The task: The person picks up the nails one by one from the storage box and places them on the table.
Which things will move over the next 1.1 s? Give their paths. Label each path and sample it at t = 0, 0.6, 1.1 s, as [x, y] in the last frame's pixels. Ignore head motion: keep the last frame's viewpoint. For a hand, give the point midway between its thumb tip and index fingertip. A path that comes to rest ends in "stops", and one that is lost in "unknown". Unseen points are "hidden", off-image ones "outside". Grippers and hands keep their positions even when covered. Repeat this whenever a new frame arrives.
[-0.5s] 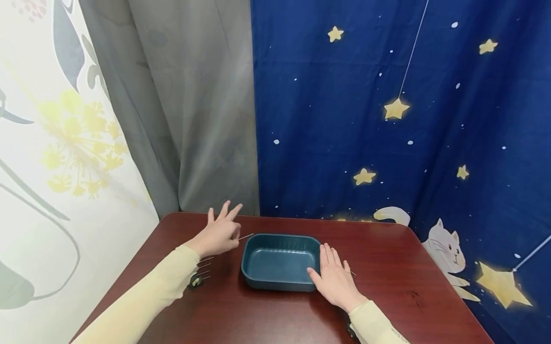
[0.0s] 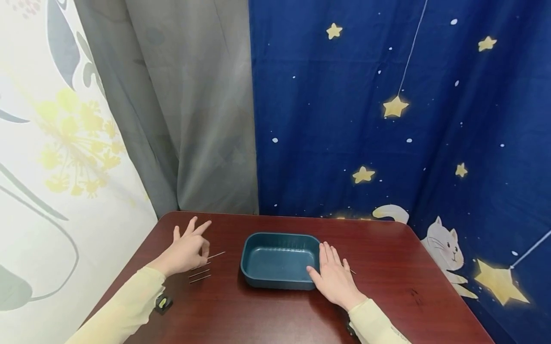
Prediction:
thin silver nail: [215, 255] [204, 259] [204, 259]
left hand: [197, 261] [187, 283] [181, 289]

